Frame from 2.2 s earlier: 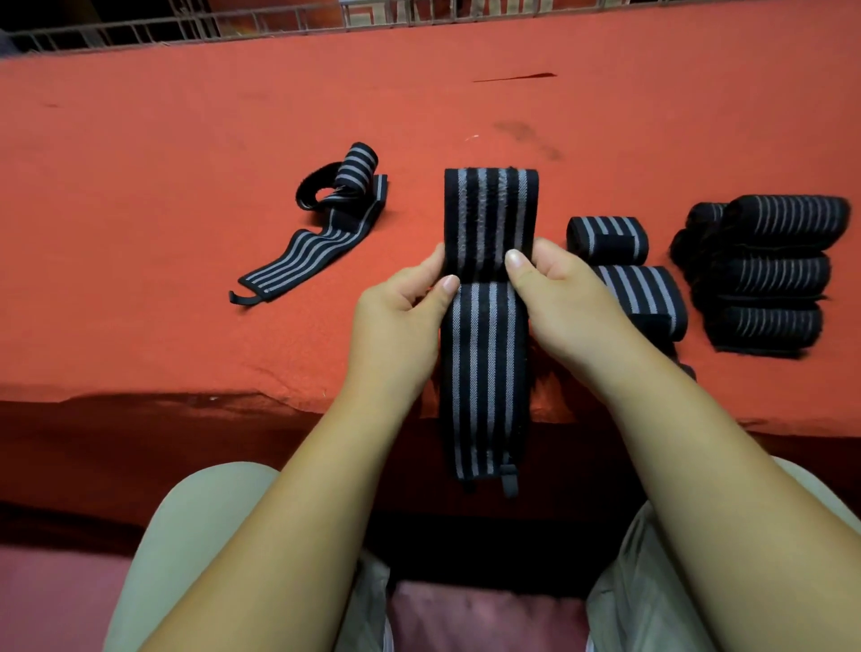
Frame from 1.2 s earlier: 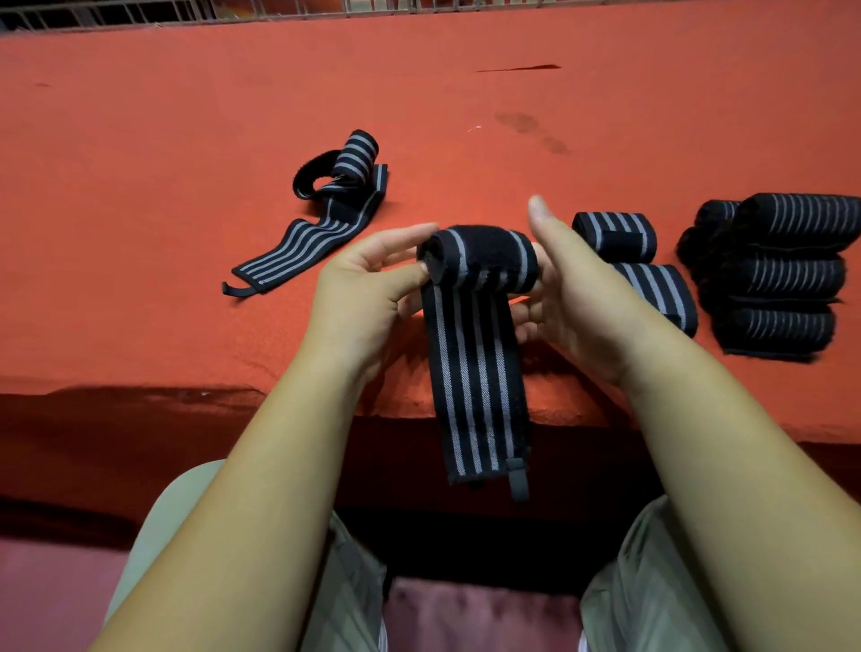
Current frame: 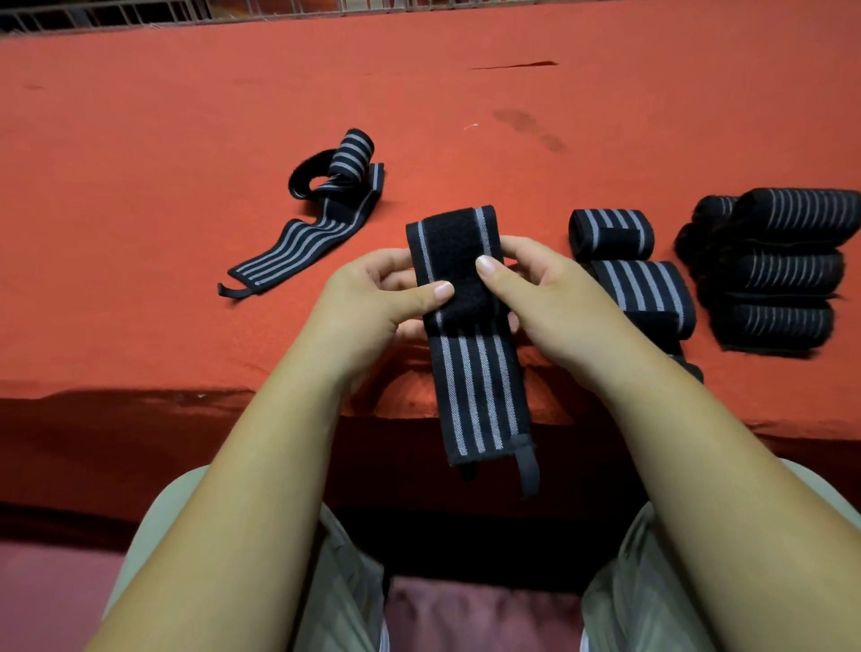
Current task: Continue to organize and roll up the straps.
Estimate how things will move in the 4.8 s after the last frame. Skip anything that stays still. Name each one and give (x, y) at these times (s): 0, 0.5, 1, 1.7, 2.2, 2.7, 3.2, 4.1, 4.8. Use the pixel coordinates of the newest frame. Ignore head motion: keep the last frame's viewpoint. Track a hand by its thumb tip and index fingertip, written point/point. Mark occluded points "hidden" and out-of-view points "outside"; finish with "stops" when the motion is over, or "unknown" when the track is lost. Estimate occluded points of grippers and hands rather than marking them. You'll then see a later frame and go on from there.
black and grey striped strap roll: (464, 302) (465, 279) (460, 266) (475, 272) (464, 268) (493, 211) (532, 206) (515, 214) (515, 214)
black and grey striped wrist strap: (309, 239) (309, 239) (309, 239) (309, 239) (309, 239) (309, 239) (309, 239) (332, 220) (447, 331)
left hand: (443, 295)/(440, 268) (442, 289)/(433, 231) (429, 288)/(423, 242) (425, 273)/(420, 244) (451, 297)/(446, 251) (466, 245)/(471, 237) (505, 213)/(505, 221) (330, 255)/(323, 240) (450, 305)/(478, 306)
right hand: (483, 259)/(469, 245) (488, 268)/(478, 257) (481, 266)/(479, 262) (500, 251)/(488, 251) (486, 274)/(496, 236) (517, 232)/(523, 193) (588, 214)/(557, 204) (450, 275)/(433, 280) (456, 248)/(462, 293)

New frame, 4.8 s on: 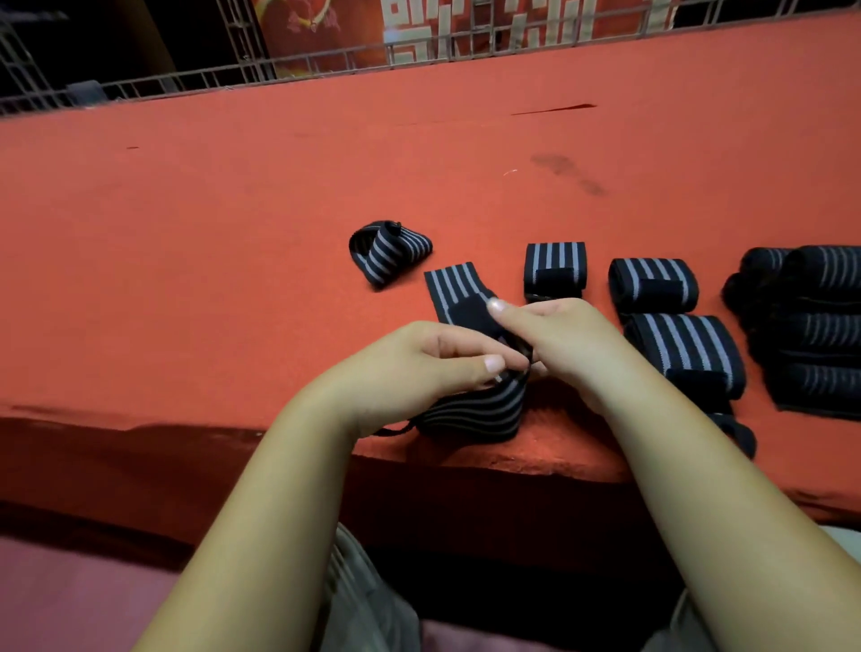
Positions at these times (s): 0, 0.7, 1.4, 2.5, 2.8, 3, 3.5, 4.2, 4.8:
black and grey striped wrist strap: (487, 383) (489, 411) (492, 414) (497, 411) (496, 408) (483, 391) (486, 377) (490, 383) (474, 427)
left hand: (490, 361)/(517, 362) (446, 344)/(467, 337) (470, 342)/(467, 295) (430, 329)/(438, 280) (442, 321)/(449, 295) (413, 294)/(424, 317) (428, 234)/(432, 245) (447, 276)/(433, 263) (392, 289)/(390, 251)
right hand: (496, 304)/(501, 346) (489, 309)/(477, 343) (492, 325)/(465, 326) (513, 341)/(466, 321) (510, 340)/(473, 322) (508, 352)/(466, 337) (505, 343)/(499, 311) (500, 359)/(489, 342) (506, 338)/(492, 334)

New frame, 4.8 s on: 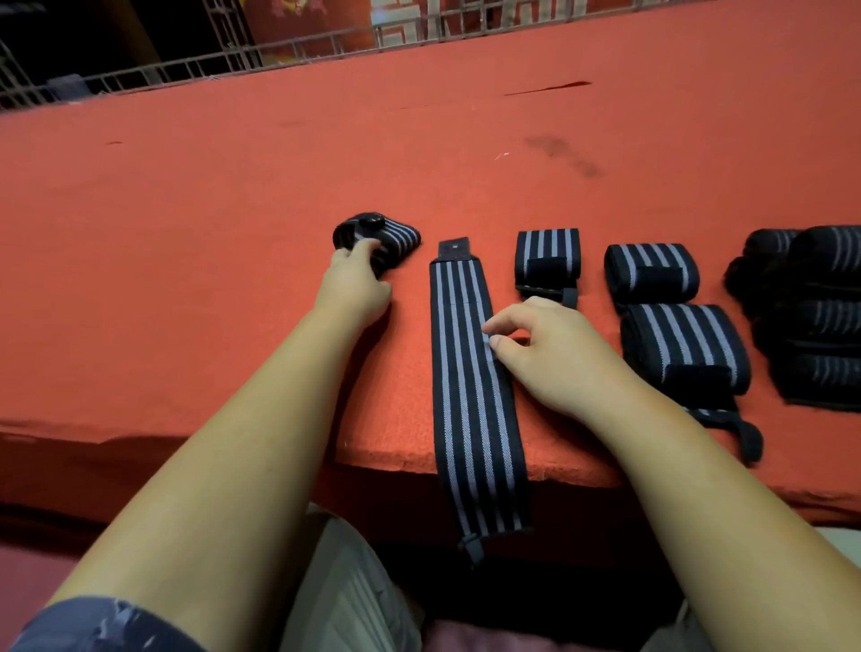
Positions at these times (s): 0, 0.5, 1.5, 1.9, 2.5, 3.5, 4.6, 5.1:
black and grey striped wrist strap: (378, 241) (376, 242) (381, 345) (361, 347) (299, 336) hidden (425, 472) (450, 346)
left hand: (378, 284)/(375, 244) (364, 267)/(364, 239) (386, 285)/(383, 271) (391, 296)/(380, 272) (363, 300)/(365, 275) (406, 434)/(429, 485) (419, 178)/(420, 187) (427, 217)/(434, 209)
right hand: (496, 335)/(482, 330) (495, 333)/(480, 333) (445, 360)/(439, 286) (439, 350)/(439, 342) (447, 320)/(458, 307) (522, 135)/(501, 146) (501, 296)/(509, 322) (480, 265)/(489, 290)

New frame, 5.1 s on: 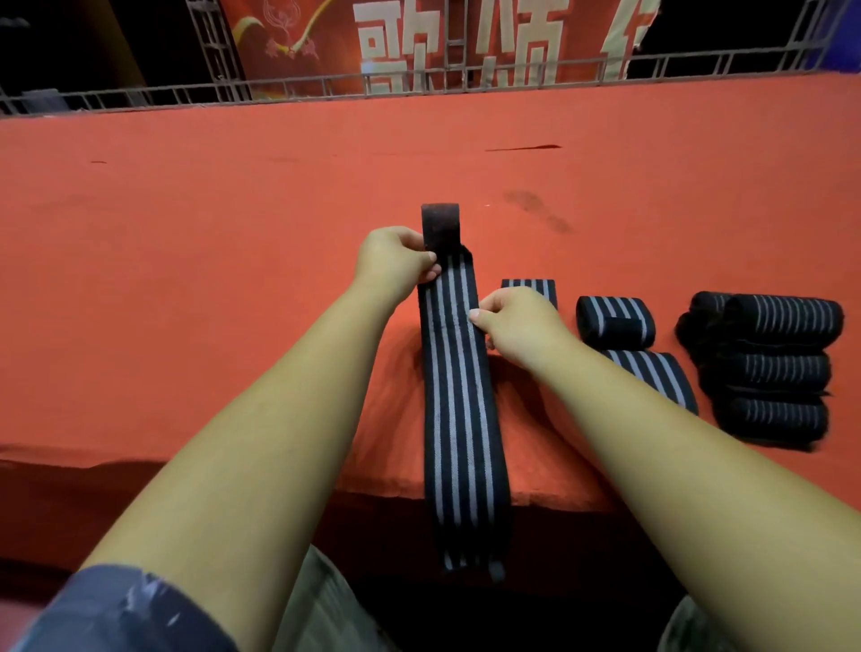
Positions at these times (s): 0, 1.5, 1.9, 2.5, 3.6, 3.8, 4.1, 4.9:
black and grey striped wrist strap: (461, 407) (462, 372) (534, 439) hidden (529, 443) (527, 447) (526, 434) (510, 421)
black and grey striped wrist strap: (459, 383) (458, 358) (489, 359) (533, 416) (512, 419) (514, 433) (514, 422) (500, 403)
left hand: (424, 264)/(431, 258) (435, 200)/(432, 185) (451, 124)/(445, 98) (469, 133)/(489, 41) (471, 318)/(489, 299) (474, 325)/(496, 308) (472, 316)/(477, 296) (476, 320)/(478, 303)
right hand: (471, 310)/(478, 332) (514, 184)/(486, 215) (556, 116)/(515, 137) (603, 123)/(551, 153) (550, 310)/(524, 281) (555, 328)/(526, 315) (537, 321)/(531, 316) (533, 337)/(526, 374)

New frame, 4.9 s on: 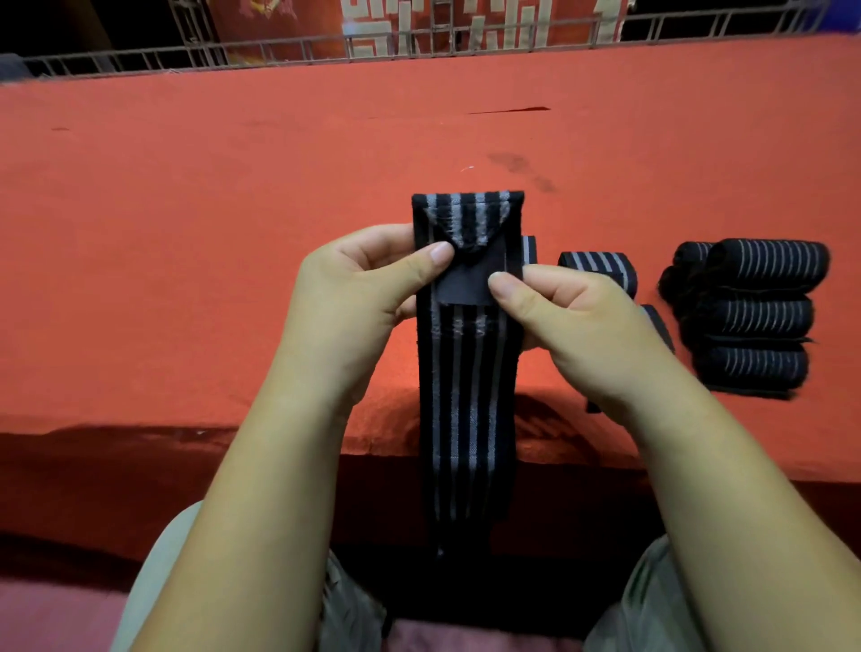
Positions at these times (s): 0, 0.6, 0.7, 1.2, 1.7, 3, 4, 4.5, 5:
black and grey striped wrist strap: (467, 356) (474, 358) (473, 352) (474, 357) (471, 344) (457, 345) (468, 334) (476, 336) (461, 344)
left hand: (440, 260)/(442, 243) (437, 284)/(456, 274) (438, 282)/(454, 277) (450, 280)/(461, 279) (449, 302)/(450, 287) (436, 324)/(440, 305) (440, 317)/(446, 280) (450, 350)/(450, 283) (431, 324)/(434, 284)
right hand: (501, 277)/(496, 320) (511, 261)/(488, 281) (509, 259)/(490, 288) (502, 278)/(488, 290) (499, 284)/(478, 271) (514, 255)/(465, 292) (483, 305)/(458, 287) (491, 308)/(484, 287) (487, 306)/(471, 283)

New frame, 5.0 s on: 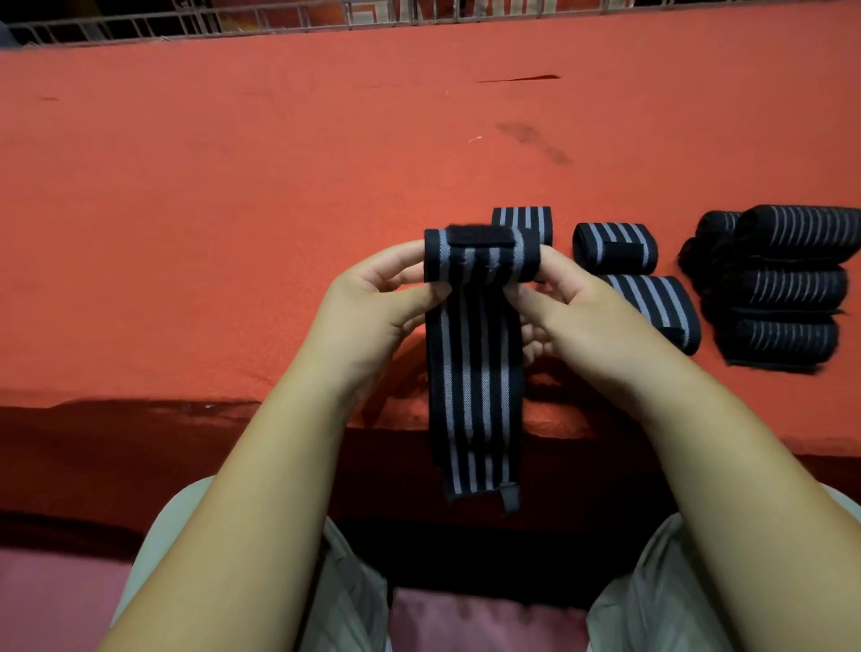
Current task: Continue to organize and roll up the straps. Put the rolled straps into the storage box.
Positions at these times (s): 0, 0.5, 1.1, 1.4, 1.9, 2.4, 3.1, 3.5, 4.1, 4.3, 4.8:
black and grey striped strap roll: (525, 222) (525, 222) (525, 222) (525, 222) (525, 222) (525, 222) (525, 222) (525, 222) (519, 213) (510, 201) (513, 114)
black and grey striped wrist strap: (478, 316) (478, 326) (473, 314) (474, 303) (482, 290) (473, 321) (467, 315) (469, 315) (440, 217) (444, 236) (426, 234)
black and grey striped wrist strap: (478, 325) (479, 346) (473, 341) (474, 330) (482, 317) (473, 329) (467, 321) (469, 321) (440, 222) (444, 241) (426, 237)
left hand: (447, 295)/(450, 253) (429, 273)/(450, 248) (447, 301)/(447, 263) (449, 307)/(441, 250) (449, 298)/(453, 255) (425, 311)/(442, 280) (454, 339)/(455, 308) (458, 340)/(453, 320) (427, 221)/(430, 228) (433, 238)/(433, 246) (421, 233)/(417, 253)
right hand: (507, 275)/(489, 251) (488, 297)/(479, 268) (492, 285)/(479, 292) (492, 286)/(477, 259) (505, 292)/(483, 268) (508, 256)/(467, 303) (485, 323)/(484, 293) (481, 320)/(481, 305) (533, 217)/(545, 229) (522, 229)/(533, 237) (500, 210)/(525, 220)

